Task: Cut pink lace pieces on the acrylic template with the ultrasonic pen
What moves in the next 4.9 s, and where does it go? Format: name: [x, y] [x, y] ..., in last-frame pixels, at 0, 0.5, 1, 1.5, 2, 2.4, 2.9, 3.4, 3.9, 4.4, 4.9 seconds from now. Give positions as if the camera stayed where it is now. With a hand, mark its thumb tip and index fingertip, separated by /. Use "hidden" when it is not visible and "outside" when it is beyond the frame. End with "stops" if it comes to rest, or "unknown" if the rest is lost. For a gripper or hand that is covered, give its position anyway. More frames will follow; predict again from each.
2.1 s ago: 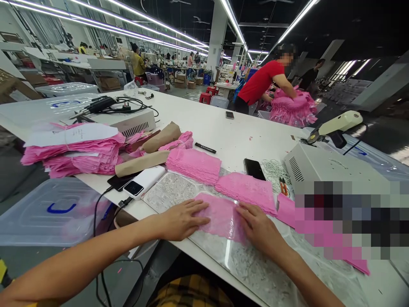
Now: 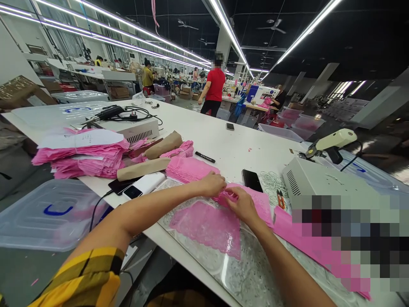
pink lace piece: [244, 196] [237, 197] [232, 193] [233, 195] [251, 195] [298, 218] [294, 281] [291, 286] [298, 295] [320, 305] [293, 292]
left hand: [224, 190]/[221, 190] [219, 193]/[221, 193] [223, 193]/[223, 186] [226, 191]/[225, 184] [256, 211]/[244, 201] [267, 219]/[266, 217] [266, 269]/[264, 269] [269, 285]/[268, 282] [270, 294]/[276, 282] [230, 292]/[244, 264] [230, 266]/[247, 255]
right hand: [225, 194]/[226, 193] [239, 187]/[237, 190] [228, 188]/[230, 190] [234, 185]/[234, 186] [260, 180]/[254, 174] [343, 227]/[337, 215] outside outside outside outside/[284, 302] [319, 275]/[306, 261]

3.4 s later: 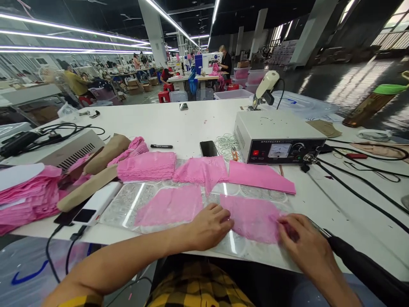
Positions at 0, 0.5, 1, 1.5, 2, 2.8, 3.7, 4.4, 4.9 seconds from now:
pink lace piece: [251, 218] [255, 221] [265, 221] [248, 222] [255, 224] [255, 224] [255, 224] [255, 224] hidden
plain pink fabric piece: hidden hidden hidden hidden [256, 175] [248, 174] [250, 219] [254, 221] [260, 221]
left hand: [228, 228]/[229, 226] [227, 234]/[232, 223] [198, 251]/[206, 224] [193, 232]/[205, 216] [239, 177]/[238, 174] unknown
right hand: [279, 225]/[277, 220] [288, 230]/[286, 225] [244, 243]/[234, 234] [255, 201]/[248, 196] [269, 178]/[269, 177] [259, 182]/[259, 177] [279, 238]/[259, 230] [275, 241]/[261, 236] [273, 231]/[263, 227]

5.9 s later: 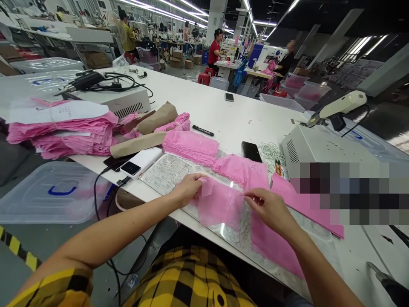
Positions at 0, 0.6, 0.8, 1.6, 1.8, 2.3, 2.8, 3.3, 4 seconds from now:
plain pink fabric piece: [273, 244] [273, 244] [273, 244] [273, 244] [273, 244] [273, 244] [273, 244] [273, 244] [316, 246]
plain pink fabric piece: [219, 201] [227, 187] [229, 185] [221, 190] [220, 183] [215, 203] [221, 203] [217, 197] [217, 189]
left hand: [210, 183]/[212, 182] [217, 173]/[225, 170] [221, 176]/[228, 172] [208, 172]/[209, 172] [211, 166]/[215, 164] [195, 184]/[201, 183] [202, 202]/[209, 193] [201, 196]/[209, 189] [267, 237]/[268, 236]
right hand: [245, 196]/[244, 197] [236, 200]/[243, 185] [233, 204]/[239, 197] [247, 191]/[239, 190] [252, 190]/[244, 185] [241, 209]/[237, 208] [245, 198]/[245, 203] [256, 200]/[252, 201] [353, 281]/[345, 270]

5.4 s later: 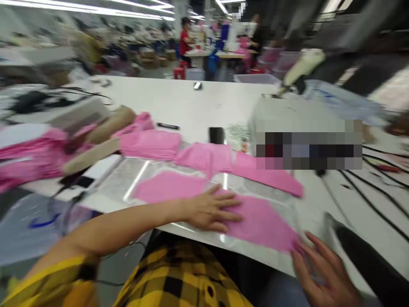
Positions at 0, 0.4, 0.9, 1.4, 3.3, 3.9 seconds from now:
plain pink fabric piece: [259, 222] [265, 221] [262, 222] [248, 217] stops
black ultrasonic cutting pen: [364, 263] [364, 263] [364, 263] [395, 289] outside outside
left hand: [230, 236]/[243, 221] [241, 236]/[260, 226] [246, 238]/[265, 228] [273, 242]/[292, 241] [270, 251]/[287, 252] [273, 253]/[294, 253]
right hand: [294, 252]/[294, 241] [308, 257]/[300, 241] [315, 263]/[317, 253] [345, 265]/outside [363, 264]/outside [386, 273]/outside

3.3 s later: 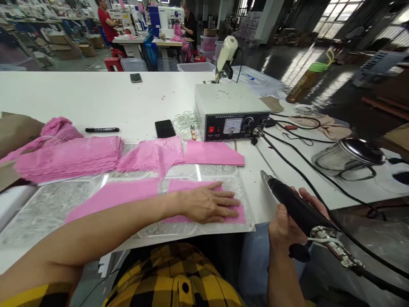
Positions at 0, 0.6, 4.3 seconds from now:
black ultrasonic cutting pen: [299, 210] [309, 207] [178, 240]
left hand: [224, 223]/[237, 217] [227, 223]/[242, 216] [162, 216]/[181, 217]
right hand: [276, 202]/[307, 197] [286, 203]/[315, 196] [241, 225]/[221, 208]

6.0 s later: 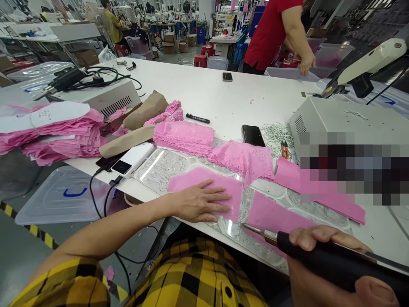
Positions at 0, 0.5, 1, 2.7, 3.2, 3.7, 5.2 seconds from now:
black ultrasonic cutting pen: [336, 263] [326, 253] [323, 252] [325, 247] [265, 216] [222, 194] [184, 179]
left hand: [216, 222]/[231, 212] [216, 226]/[230, 211] [216, 227]/[229, 212] [217, 229]/[231, 211] [163, 182]/[183, 184] [170, 181]/[190, 182] [169, 183]/[184, 185]
right hand: [366, 277]/[336, 249] [350, 264]/[324, 239] [352, 269]/[322, 237] [357, 262]/[327, 231] unknown

